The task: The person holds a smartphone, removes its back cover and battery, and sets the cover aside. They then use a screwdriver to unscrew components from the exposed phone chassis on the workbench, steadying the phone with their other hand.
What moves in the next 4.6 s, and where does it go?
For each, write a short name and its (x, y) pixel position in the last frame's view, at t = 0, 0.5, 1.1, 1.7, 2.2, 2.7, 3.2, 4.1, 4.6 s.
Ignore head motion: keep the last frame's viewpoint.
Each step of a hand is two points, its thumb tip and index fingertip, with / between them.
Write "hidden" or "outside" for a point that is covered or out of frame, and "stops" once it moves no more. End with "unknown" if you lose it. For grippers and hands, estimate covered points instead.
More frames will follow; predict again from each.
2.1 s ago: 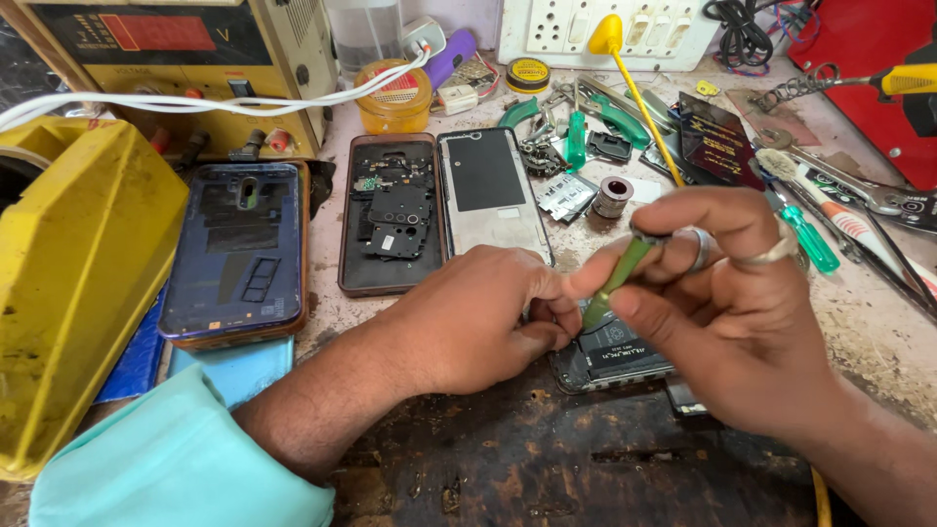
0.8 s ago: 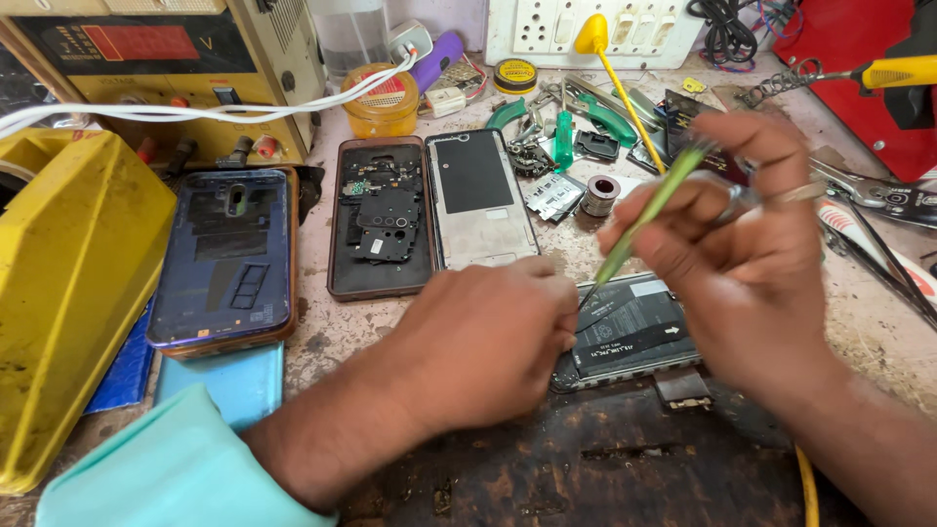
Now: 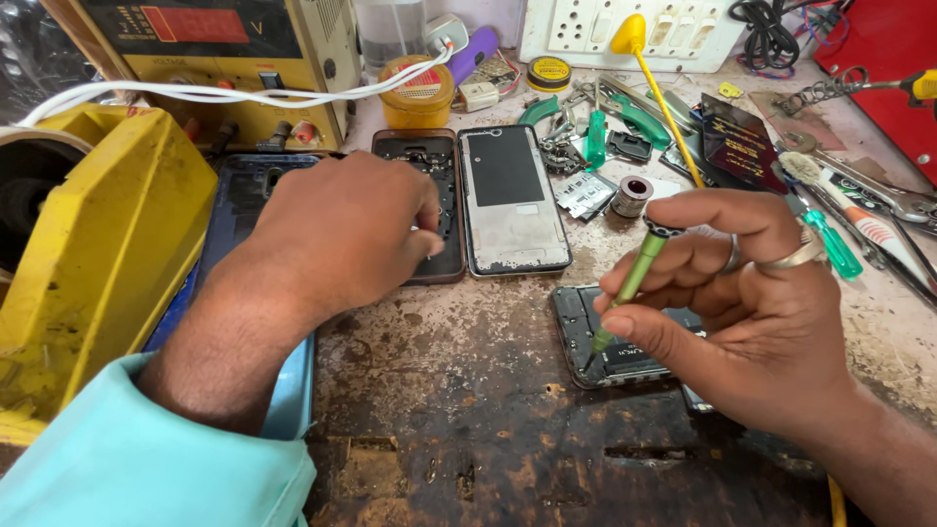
green precision screwdriver: (627, 290) (611, 329) (615, 313) (617, 313) (629, 322) (632, 311) (686, 238) (629, 269) (613, 287)
left hand: (429, 245)/(420, 232) (545, 336)/(565, 333) (547, 348)/(573, 339) (562, 385)/(566, 364) (571, 396)/(574, 372) (573, 397)/(570, 377) (563, 382)/(576, 370) (417, 231)/(422, 234) (550, 320)/(563, 312)
right hand: (626, 322)/(661, 219) (621, 364)/(645, 275) (630, 330)/(643, 247) (611, 350)/(642, 243) (627, 339)/(660, 257) (630, 336)/(658, 252) (696, 240)/(763, 154) (632, 282)/(687, 208) (607, 332)/(652, 249)

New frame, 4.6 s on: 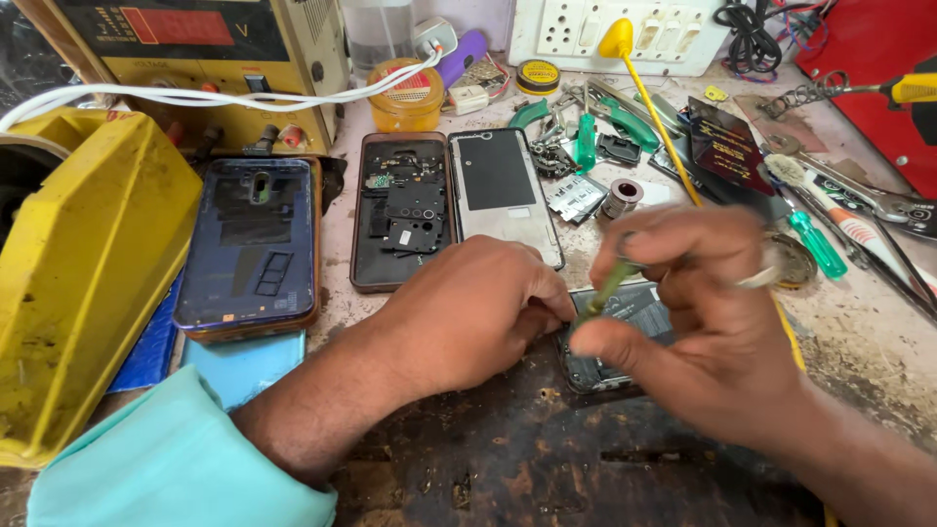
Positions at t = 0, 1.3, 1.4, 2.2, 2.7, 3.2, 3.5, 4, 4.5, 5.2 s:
green precision screwdriver: (605, 290) (612, 285) (604, 278) (610, 279) (698, 200) (620, 246) (611, 255) (592, 262) (612, 254) (600, 263)
left hand: (542, 323)/(555, 315) (548, 351)/(563, 338) (544, 348)/(558, 335) (555, 350)/(559, 342) (543, 350)/(554, 332) (523, 299)/(533, 293) (538, 317)/(556, 315) (533, 319)/(548, 311) (539, 318)/(557, 313) (541, 323)/(557, 314)
right hand: (599, 334)/(644, 252) (596, 307)/(651, 212) (604, 318)/(644, 224) (600, 317)/(653, 215) (684, 226)/(787, 137) (615, 275)/(681, 182) (610, 287)/(665, 196) (589, 300)/(626, 205) (587, 286)/(662, 193) (593, 273)/(638, 196)

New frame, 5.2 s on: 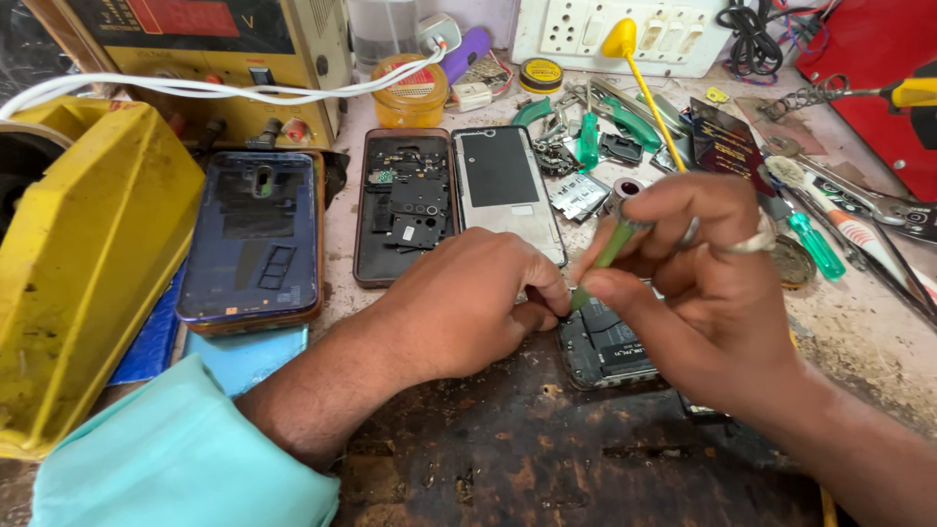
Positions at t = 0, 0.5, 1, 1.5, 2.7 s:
green precision screwdriver: (602, 262) (603, 265) (598, 272) (599, 270) (667, 208)
left hand: (541, 321)/(557, 312) (543, 322)/(556, 311) (538, 323)/(554, 317) (532, 323)/(540, 326) (536, 324)/(537, 325)
right hand: (594, 272)/(641, 195) (607, 280)/(650, 201) (597, 297)/(641, 213) (603, 301)/(645, 218) (654, 240)/(744, 127)

